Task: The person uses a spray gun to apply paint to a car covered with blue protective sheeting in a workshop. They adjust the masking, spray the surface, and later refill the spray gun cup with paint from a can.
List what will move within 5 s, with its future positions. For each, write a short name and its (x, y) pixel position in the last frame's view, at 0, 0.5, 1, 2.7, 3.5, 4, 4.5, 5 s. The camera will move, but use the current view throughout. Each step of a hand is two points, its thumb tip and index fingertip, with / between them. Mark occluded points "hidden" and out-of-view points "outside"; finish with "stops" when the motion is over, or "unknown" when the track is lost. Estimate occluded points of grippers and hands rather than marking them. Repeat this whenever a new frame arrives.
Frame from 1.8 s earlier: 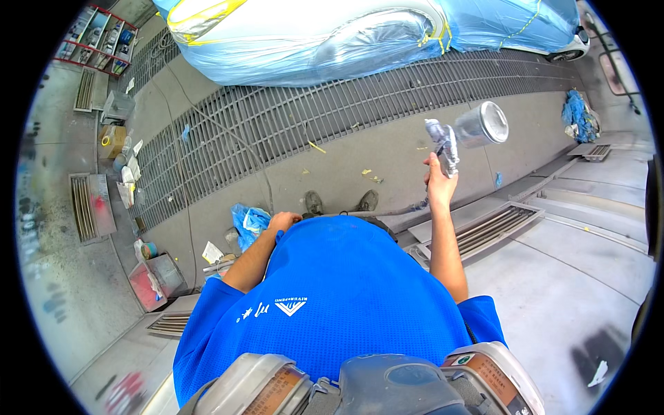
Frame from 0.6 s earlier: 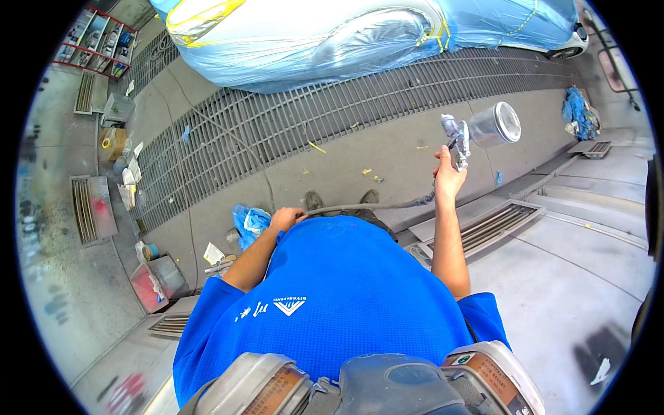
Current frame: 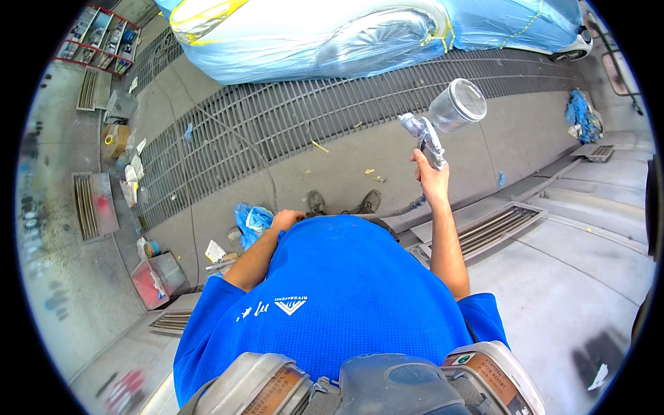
paint spray gun with metal cup: (426, 128) (493, 132) (453, 102) (382, 94) (370, 87) (371, 88) (389, 93) (390, 95)
grey air hose: (358, 215) (407, 194) (352, 133) (347, 108) (339, 106) (340, 108) (348, 112) (348, 114)
left hand: (304, 222)/(305, 218) (353, 181)/(351, 175) (301, 137)/(299, 130) (372, 115)/(373, 115) (363, 107)/(363, 107) (364, 109)/(365, 109) (376, 113)/(374, 114) (376, 115)/(375, 116)
right hand: (418, 152)/(415, 160) (479, 151)/(478, 157) (442, 115)/(442, 121) (372, 100)/(375, 99) (360, 95)/(365, 93) (363, 95)/(366, 93) (378, 97)/(381, 95) (379, 99)/(382, 98)

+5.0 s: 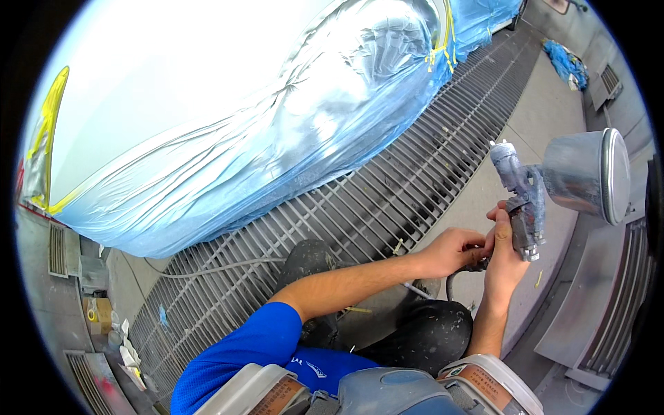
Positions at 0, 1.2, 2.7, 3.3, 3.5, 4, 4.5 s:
paint spray gun with metal cup: (527, 188) (469, 216) (489, 192) (509, 176) (493, 184) (468, 191) (439, 201)
grey air hose: (417, 290) (359, 279) (365, 296) (359, 302) (353, 297) (339, 290) (337, 290)
left hand: (488, 256)/(481, 258) (295, 128)/(322, 113) (376, 99)/(369, 82) (337, 81)/(362, 72) (350, 80)/(378, 78) (293, 108)/(327, 105) (229, 179)/(226, 144)
right hand: (500, 215)/(502, 205) (461, 253)/(457, 229) (472, 231)/(471, 222) (484, 210)/(482, 208) (470, 226)/(470, 218) (447, 234)/(446, 224) (422, 247)/(422, 229)

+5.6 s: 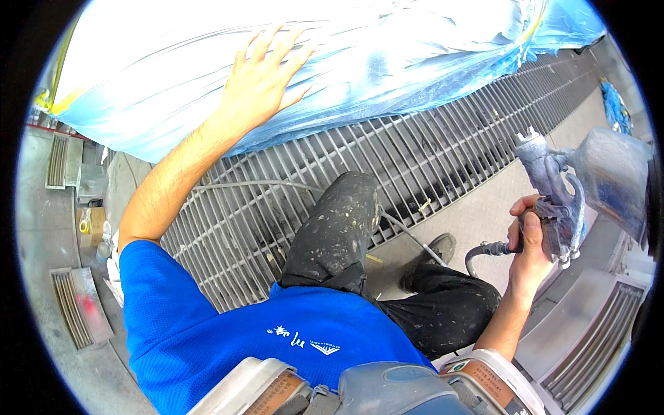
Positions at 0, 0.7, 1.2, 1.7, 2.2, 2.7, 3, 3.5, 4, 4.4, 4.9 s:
paint spray gun with metal cup: (557, 185) (554, 183) (554, 185) (553, 185) (551, 183) (559, 187) (558, 179) (556, 181) (540, 202) (550, 207) (545, 211)
grey air hose: (412, 236) (409, 236) (409, 236) (411, 234) (412, 236) (407, 238) (396, 238) (414, 235) (434, 221) (442, 220) (448, 215)
left hand: (306, 85)/(315, 45) (301, 78)/(309, 39) (309, 86)/(320, 46) (314, 89)/(328, 50) (332, 151)/(355, 117) (337, 240)/(354, 219) (336, 241)/(353, 221) (374, 237)/(387, 227) (465, 34)/(492, 50) (437, 59)/(454, 70) (483, 86)/(484, 90)
right hand: (529, 214)/(529, 198) (528, 212)/(530, 197) (531, 212)/(528, 200) (528, 213)/(529, 197) (527, 213)/(529, 196) (536, 207)/(532, 202) (535, 210)/(535, 198) (534, 211)/(531, 198) (521, 230)/(523, 211) (532, 229)/(531, 213) (529, 229)/(529, 214)

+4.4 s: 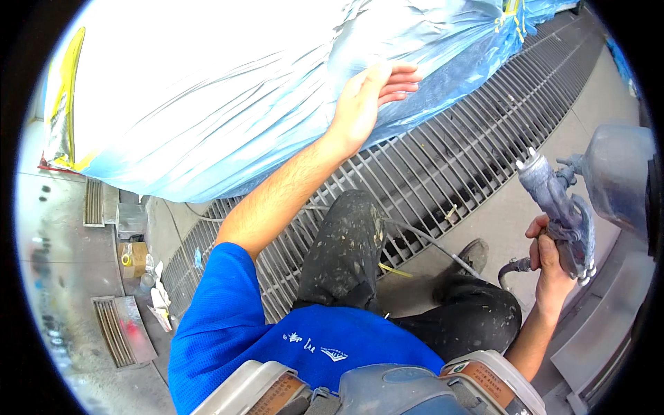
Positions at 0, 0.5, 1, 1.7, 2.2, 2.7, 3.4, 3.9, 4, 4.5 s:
paint spray gun with metal cup: (562, 205) (564, 207) (553, 212) (561, 208) (573, 215) (578, 209) (575, 213) (569, 214) stops
grey air hose: (431, 240) (445, 230) (453, 231) (453, 230) (474, 234) (490, 232) stops
left hand: (383, 61)/(414, 67) (452, 74)/(463, 78) (439, 40)/(453, 45) (410, 88)/(420, 86) (380, 59)/(400, 22) unknown
right hand: (540, 238)/(540, 216) (545, 233)/(545, 214) (539, 238)/(543, 214) (545, 234)/(552, 211) (555, 239)/(560, 215) (562, 229)/(566, 207) (556, 236)/(560, 217) (552, 237)/(554, 219) stops

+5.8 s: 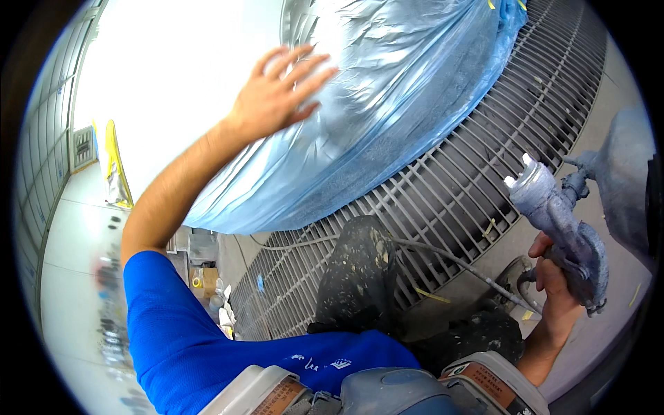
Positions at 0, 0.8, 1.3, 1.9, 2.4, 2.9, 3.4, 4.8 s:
paint spray gun with metal cup: (565, 220) (529, 220) (527, 216) (534, 213) (538, 216) (539, 216) (537, 213) (549, 211)
grey air hose: (452, 258) (415, 250) (414, 248) (419, 250) stops
left hand: (306, 95)/(330, 59) (260, 145)/(257, 111) (273, 112)/(273, 77) unknown
right hand: (539, 265)/(545, 235) (505, 264)/(513, 237) (507, 260)/(509, 236) (510, 259)/(515, 229) (513, 262)/(518, 232) (513, 262)/(518, 232) (514, 259)/(517, 230) (523, 257)/(526, 228)

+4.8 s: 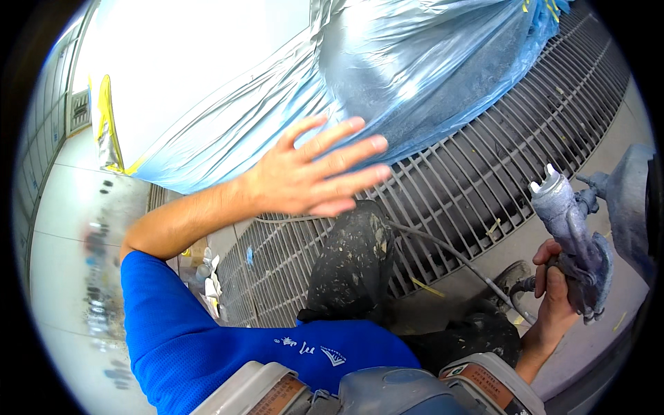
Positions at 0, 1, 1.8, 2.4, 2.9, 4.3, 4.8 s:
paint spray gun with metal cup: (577, 228) (568, 228) (564, 224) (563, 223) (562, 225) (559, 221) (557, 220)
right hand: (547, 271)/(551, 240) (542, 268)/(545, 240) (539, 267)/(543, 238) (537, 265)/(543, 235) stops

